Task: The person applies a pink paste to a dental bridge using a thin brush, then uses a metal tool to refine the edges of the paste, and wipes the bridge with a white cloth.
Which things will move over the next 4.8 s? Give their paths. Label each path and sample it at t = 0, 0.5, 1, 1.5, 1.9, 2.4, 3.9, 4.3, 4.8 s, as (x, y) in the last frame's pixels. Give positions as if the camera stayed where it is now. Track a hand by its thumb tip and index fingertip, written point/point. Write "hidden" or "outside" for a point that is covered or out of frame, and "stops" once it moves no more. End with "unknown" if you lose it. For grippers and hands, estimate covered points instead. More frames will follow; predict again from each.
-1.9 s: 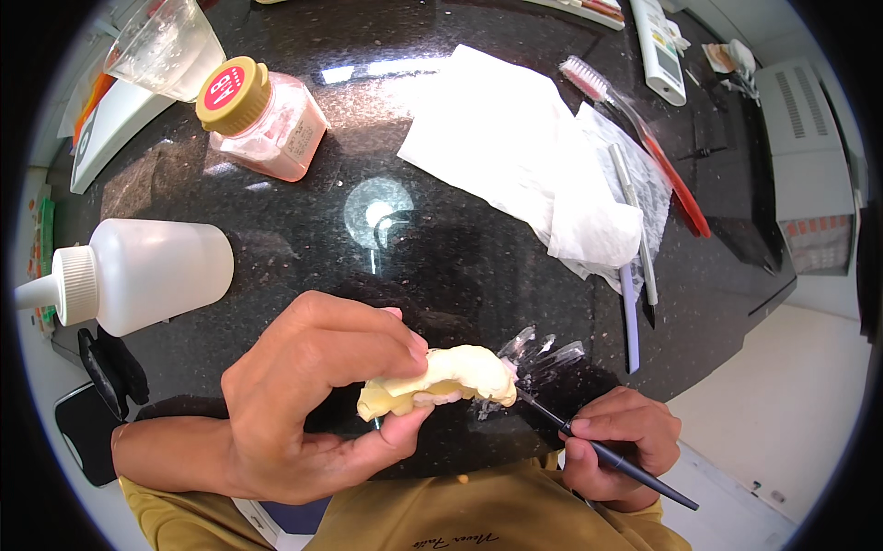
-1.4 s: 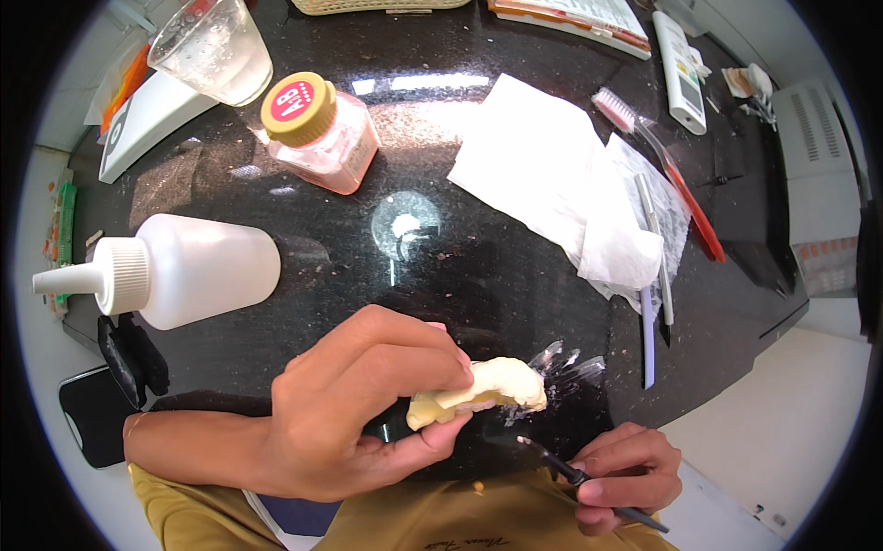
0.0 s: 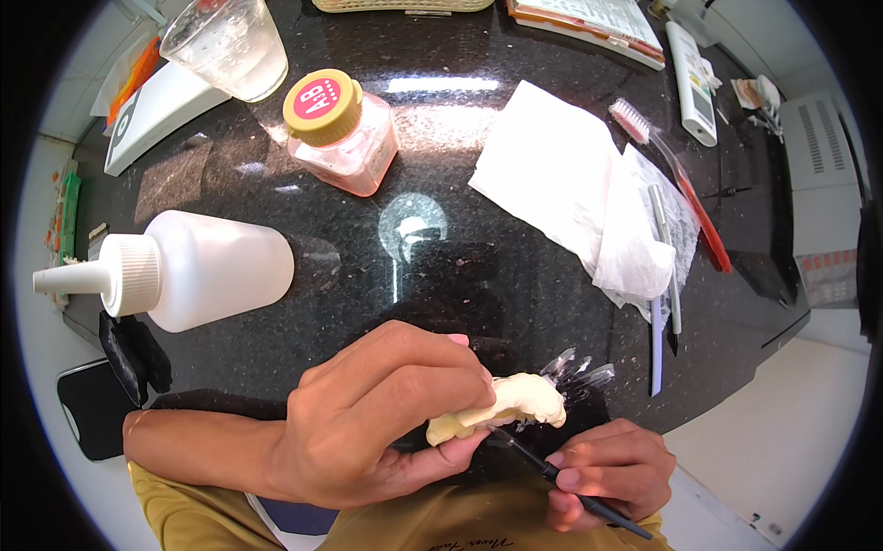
yellow dental cast with bridge: (505, 402) (505, 404) (505, 407) (506, 409) (505, 408) (510, 411) (508, 408) (505, 406) (473, 349)
thin black brush: (571, 485) (572, 484) (568, 487) (570, 489) (570, 488) (577, 489) (578, 485) (644, 494) (616, 169)
white tissue cloth: (568, 179) (568, 179) (568, 179) (568, 179) (568, 179) (568, 179) (568, 179) (568, 179) (549, 165)
left hand: (477, 426)/(477, 389) (479, 427)/(479, 390) (479, 431)/(479, 393) (480, 433)/(480, 393) (484, 435)/(479, 393) (478, 431)/(493, 391) (482, 431)/(482, 391) (473, 427)/(478, 392) (448, 372)/(437, 343)
right hand: (536, 487)/(567, 476) (537, 486)/(570, 478) (528, 492)/(567, 478) (530, 495)/(569, 483) (530, 494)/(565, 482) (537, 496)/(565, 476) (540, 488)/(572, 473) (613, 527)/(644, 492) (577, 157)/(596, 96)

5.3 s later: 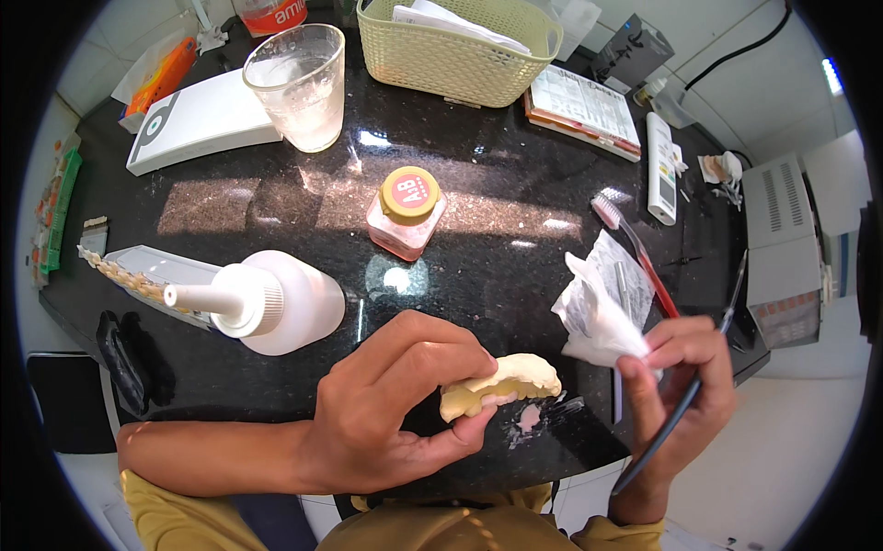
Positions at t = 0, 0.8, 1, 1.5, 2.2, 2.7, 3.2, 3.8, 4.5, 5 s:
yellow dental cast with bridge: (502, 382) (470, 406) (471, 409) (466, 405) (467, 408) (499, 386) (487, 391) (500, 399) (497, 398) (507, 406)
thin black brush: (688, 393) (594, 419) (592, 419) (586, 420) (640, 414) (715, 450) (592, 475) (597, 473) (593, 473) (603, 478)
white tissue cloth: (600, 314) (526, 386) (528, 387) (525, 389) (539, 393) (591, 266) stops
left hand: (476, 401)/(481, 364) (478, 424)/(486, 374) (477, 425)/(476, 383) (483, 417)/(474, 379) (479, 412)/(491, 376) (465, 407)/(488, 369) (463, 414)/(485, 364) (488, 412)/(471, 340) (476, 403)/(481, 333) (491, 409)/(498, 352)
right hand: (627, 355)/(656, 345) (502, 432)/(499, 399) (503, 434)/(497, 402) (508, 434)/(504, 398) (566, 418)/(587, 400) (740, 490)/(721, 403) (558, 462)/(576, 452) (564, 463)/(580, 452) (560, 462)/(576, 452) (573, 499)/(596, 480)

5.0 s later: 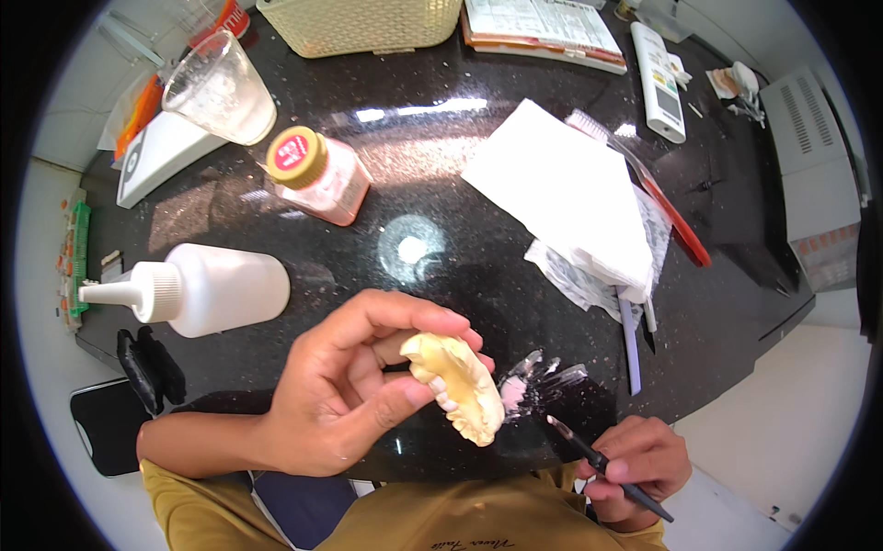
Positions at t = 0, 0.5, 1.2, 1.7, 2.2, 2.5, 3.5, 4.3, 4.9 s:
thin black brush: (607, 467) (531, 473) stops
left hand: (432, 388)/(441, 317) (439, 403)/(448, 346) (438, 403)/(452, 348) (439, 408)/(463, 349) (442, 406)/(451, 352) stops
right hand: (569, 491)/(596, 471) (505, 480)/(539, 469) (503, 475)/(530, 466) (504, 480)/(535, 469) (500, 479)/(534, 468) (503, 481)/(535, 471) (499, 482)/(527, 473) (503, 483)/(535, 475) (497, 484)/(526, 475)

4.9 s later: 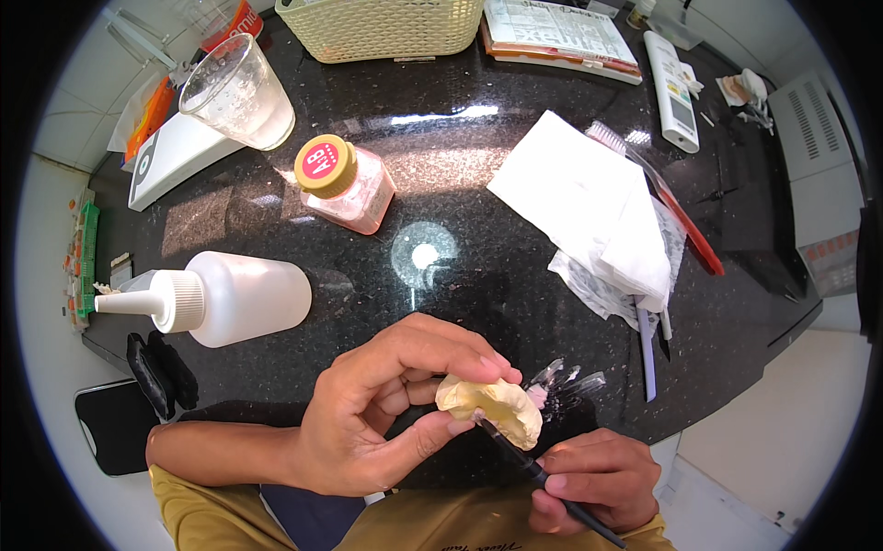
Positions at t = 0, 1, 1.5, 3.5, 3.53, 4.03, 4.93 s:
yellow dental cast with bridge: hidden (477, 385) (484, 380) (488, 365) (488, 368) (480, 392) (509, 398)
thin black brush: (548, 481) (683, 295) (685, 219) (758, 336) (763, 318) (770, 293) outside
white tissue cloth: (585, 204) (585, 204) (586, 194) (635, 279) (645, 271) (640, 235) (640, 235)
right hand: (518, 491)/(548, 482) (618, 266)/(644, 197) (628, 207)/(637, 161) (693, 282)/(723, 221) (708, 259)/(730, 205) (757, 223)/(748, 230) (206, 16)/outside

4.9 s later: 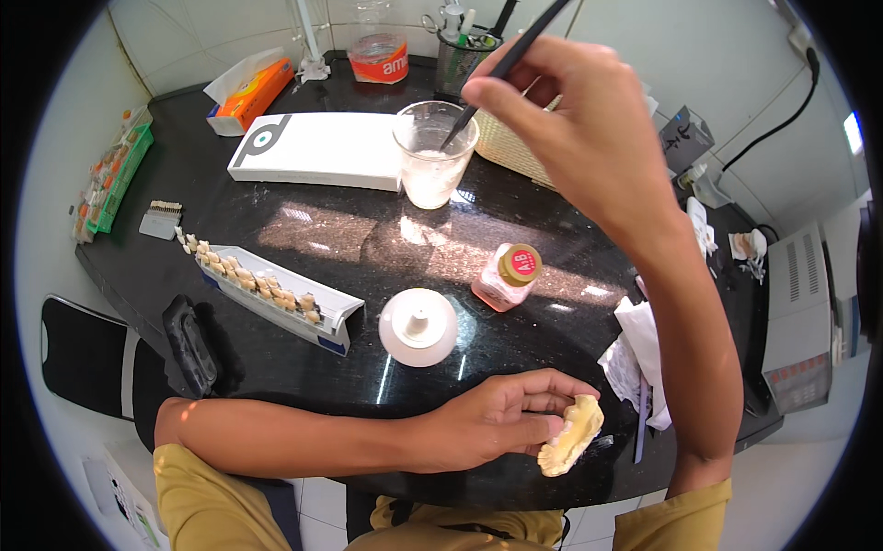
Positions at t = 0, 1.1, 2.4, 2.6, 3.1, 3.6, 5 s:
yellow dental cast with bridge: (571, 435) (560, 433) (558, 436) (561, 434) (548, 426) (542, 465) (550, 494)
thin black brush: (504, 66) (663, 430) (664, 453) (668, 460) (704, 470) (749, 391) (711, 389)
left hand: (570, 426)/(593, 397) (563, 415)/(582, 393) (557, 424)/(576, 388) (559, 424)/(572, 384) (545, 429)/(548, 383) (533, 472)/(533, 404) (543, 507)/(532, 450)
right hand: (486, 92)/(498, 87) (647, 427)/(656, 415) (602, 494)/(594, 458) (615, 507)/(614, 462) (687, 437)/(685, 430) (718, 396)/(716, 387) (656, 419)/(681, 393)

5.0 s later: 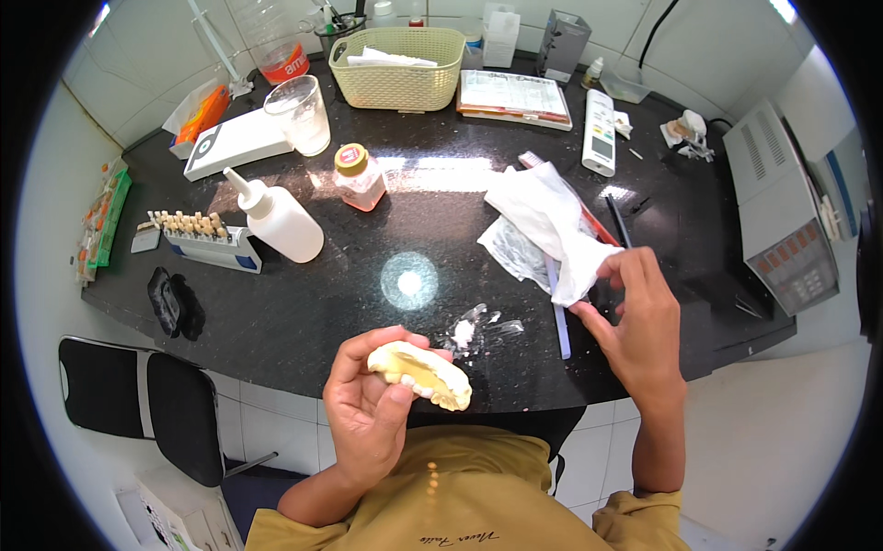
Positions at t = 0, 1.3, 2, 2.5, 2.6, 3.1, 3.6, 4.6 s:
yellow dental cast with bridge: (419, 375) (408, 396) (432, 397) (444, 408) (446, 409) (447, 405) (460, 409) (450, 410)
white tissue cloth: (556, 226) (444, 352) (468, 347) (484, 350) (485, 353) (498, 355) (506, 355) (519, 363)
left hand: (406, 386)/(392, 324) (460, 402)/(374, 404) (464, 404)/(405, 398) (473, 418)/(416, 408) (474, 419)/(420, 411) (478, 417)/(424, 406) (482, 420)/(436, 409) (474, 417)/(418, 406)
right hand: (589, 310)/(604, 271) (451, 416)/(439, 400) (463, 420)/(458, 401) (475, 431)/(466, 416) (477, 434)/(466, 418) (491, 423)/(490, 410) (496, 435)/(481, 417) (524, 414)/(524, 403)

